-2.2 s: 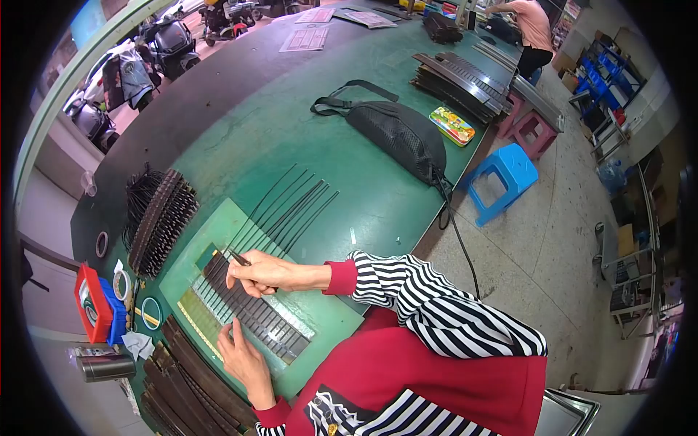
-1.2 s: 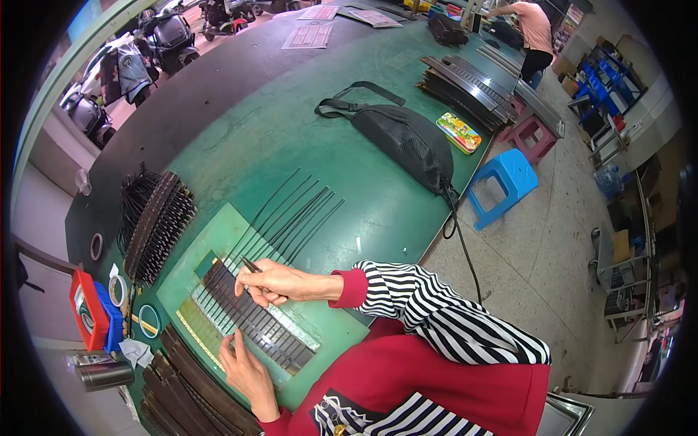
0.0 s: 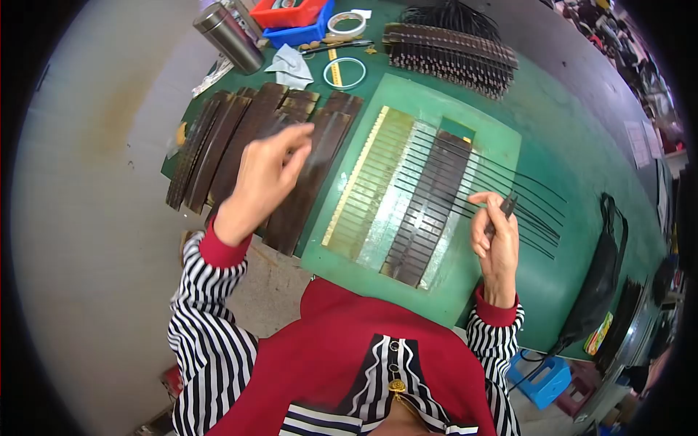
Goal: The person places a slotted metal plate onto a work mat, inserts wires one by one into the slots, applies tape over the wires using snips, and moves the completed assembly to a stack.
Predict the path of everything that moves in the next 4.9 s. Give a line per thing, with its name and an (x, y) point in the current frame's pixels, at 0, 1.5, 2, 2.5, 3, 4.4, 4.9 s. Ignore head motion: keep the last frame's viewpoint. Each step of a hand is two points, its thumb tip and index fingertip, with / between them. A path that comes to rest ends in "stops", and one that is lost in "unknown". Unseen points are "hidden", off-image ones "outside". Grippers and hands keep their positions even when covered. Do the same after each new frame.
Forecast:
green tape roll: (345, 73) (367, 204) (361, 228) (369, 228) (360, 239) hidden (317, 306)
small black snips: (504, 211) (483, 209) (407, 194) (386, 166) (409, 187) (459, 265) (466, 180)
left hand: (305, 148)/(309, 129) (354, 238)/(356, 235) (349, 261)/(353, 253) (353, 226)/(339, 214) (353, 221)/(344, 209) (401, 261)/(416, 249) (310, 303)/(333, 290)
right hand: (494, 194)/(472, 199) (473, 193)/(454, 199) (385, 187)/(393, 189) (366, 180)/(381, 181) (380, 187)/(383, 189) (435, 248)/(441, 242) (461, 156)/(465, 151)

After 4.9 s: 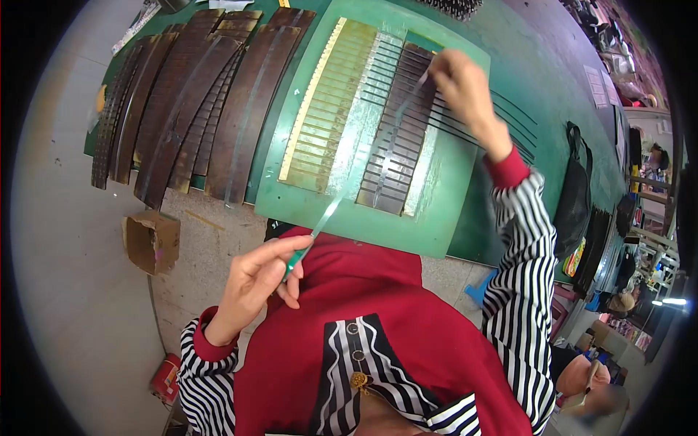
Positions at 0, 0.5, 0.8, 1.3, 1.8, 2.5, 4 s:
green tape roll: (294, 259) (338, 248) (344, 242) (347, 242) (344, 241) (341, 240) (340, 245)
small black snips: (451, 88) (436, 37) (432, 36) (427, 36) (420, 82) (413, 103) (405, 145)
left hand: (284, 258)/(307, 234) (331, 247)/(353, 238) (337, 239)/(356, 235) (338, 235)/(356, 237) (341, 236)/(357, 240) (341, 233)/(356, 237) (340, 225)/(355, 229)
right hand: (434, 68)/(438, 63) (413, 43)/(418, 47) (410, 44)/(417, 48) (413, 45)/(421, 45) (436, 78)/(407, 48) (441, 106)/(402, 61) (426, 137)/(392, 94)

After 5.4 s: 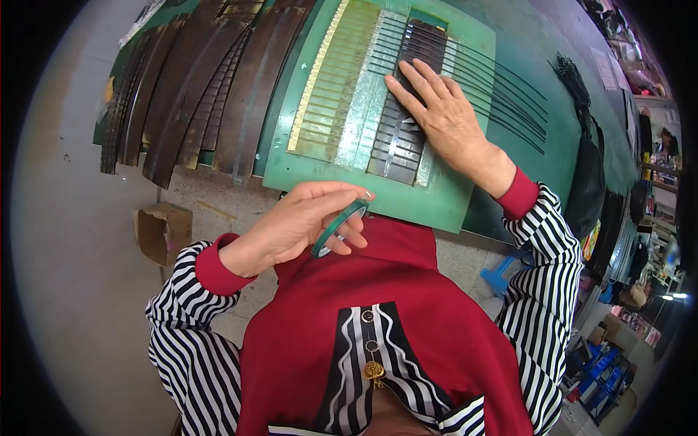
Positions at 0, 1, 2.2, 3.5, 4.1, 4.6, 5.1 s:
green tape roll: (339, 228) (341, 224) (344, 229) (372, 223) (334, 237) (346, 229) (348, 222)
small black snips: hidden (390, 156) (408, 146) (447, 183) (492, 28) (447, 15) (437, 13)
left hand: (356, 188)/(371, 196) (360, 179)/(366, 196) (365, 184)/(370, 199) (391, 180)/(397, 188) (340, 279)/(362, 229) (359, 268)/(380, 231) (359, 267)/(383, 235)
right hand: (427, 107)/(391, 74) (405, 170)/(399, 143) (418, 167)/(410, 133) (413, 178)/(413, 165) (472, 33)/(475, 32) (424, 20)/(428, 24) (427, 26)/(438, 24)

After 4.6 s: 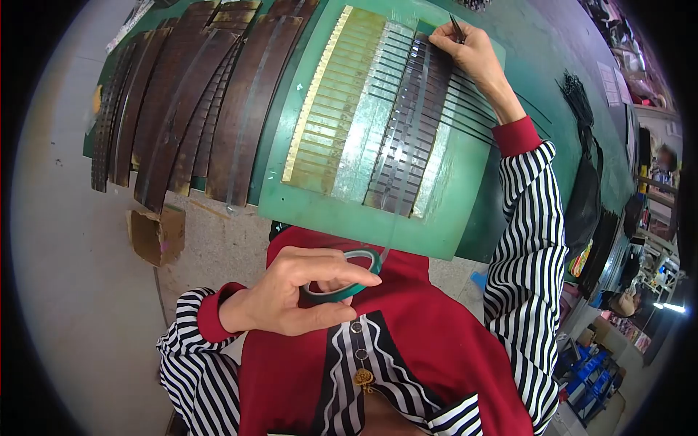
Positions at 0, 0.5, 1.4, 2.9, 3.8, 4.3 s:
green tape roll: (341, 276) (343, 268) (347, 253) (358, 242) (352, 242) (342, 266)
small black snips: (457, 31) (445, 27) (437, 94) hidden hidden (432, 149)
left hand: (354, 315)/(375, 277) (354, 312)/(378, 280) (340, 275)/(371, 262) (341, 233)/(360, 242) (346, 217)/(359, 228) (352, 236)/(363, 218)
right hand: (431, 35)/(435, 39) (434, 40)/(446, 39) (461, 95)/(428, 46) (429, 127)/(418, 88) (423, 148)/(410, 111) (446, 136)/(431, 99)

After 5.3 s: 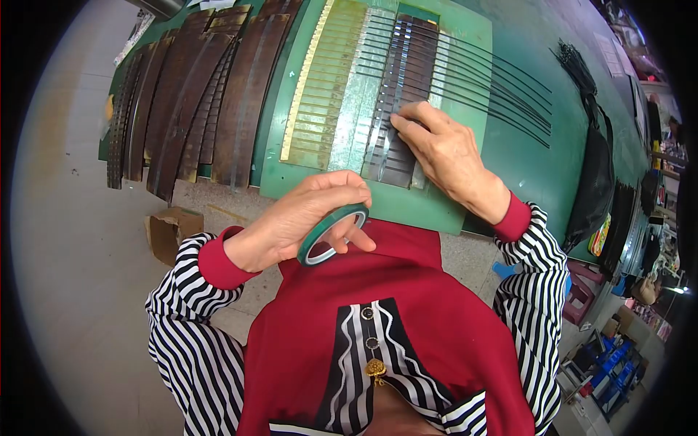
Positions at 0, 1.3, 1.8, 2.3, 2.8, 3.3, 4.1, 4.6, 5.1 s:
green tape roll: (333, 234) (391, 225) (415, 223) (393, 214) (394, 189) (394, 157) (335, 231) (367, 232) (371, 228)
small black snips: hidden hidden hidden hidden hidden (511, 147) (487, 23) (458, 16) (450, 16)
left hand: (365, 185)/(366, 202) (401, 194)/(405, 197) (425, 188)/(446, 177) (419, 156)/(423, 156) (440, 159)/(447, 160) (428, 152)/(436, 153) (328, 229)/(353, 209) (369, 230)/(390, 226) (371, 226)/(391, 229)
right hand: (408, 135)/(399, 120) (429, 168)/(438, 154) (451, 197)/(467, 191) (432, 213)/(440, 213) (467, 167)/(458, 148) (458, 145)/(460, 132) (472, 25)/(474, 24) (435, 23)/(440, 27) (435, 27)/(446, 28)

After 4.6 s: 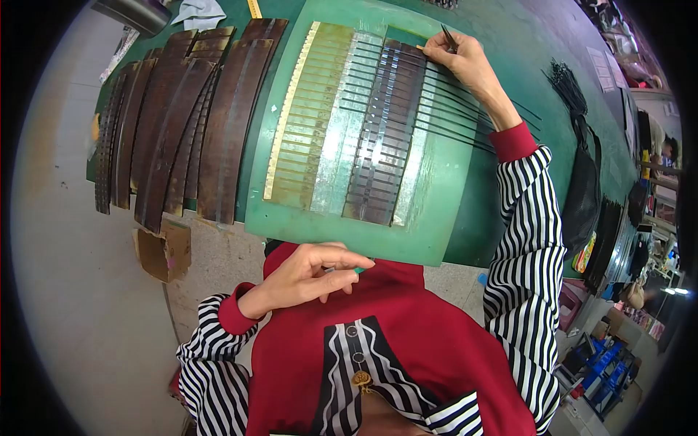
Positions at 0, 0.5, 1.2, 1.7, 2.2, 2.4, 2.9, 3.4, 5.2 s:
green tape roll: (349, 271) (353, 267) (351, 266) (351, 266) (351, 265) (351, 266) (357, 269) (362, 272) (366, 263)
small black snips: (449, 40) (440, 40) (453, 78) (442, 82) (437, 82) (433, 88) (448, 73) (431, 102) hidden
left hand: (350, 271)/(372, 264) (353, 266)/(372, 266) (353, 265)/(371, 265) (353, 267)/(371, 266) (355, 266)/(372, 265) (354, 267)/(372, 266) (355, 267)/(372, 264) (365, 279)/(381, 269) (360, 269)/(376, 268)
right hand: (424, 48)/(430, 52) (424, 51)/(435, 52) (439, 69)/(440, 64) (443, 80)/(433, 65) (446, 81)/(432, 60) (445, 86)/(430, 61) (458, 80)/(438, 49) (451, 91)/(422, 58) (445, 143)/(420, 112)

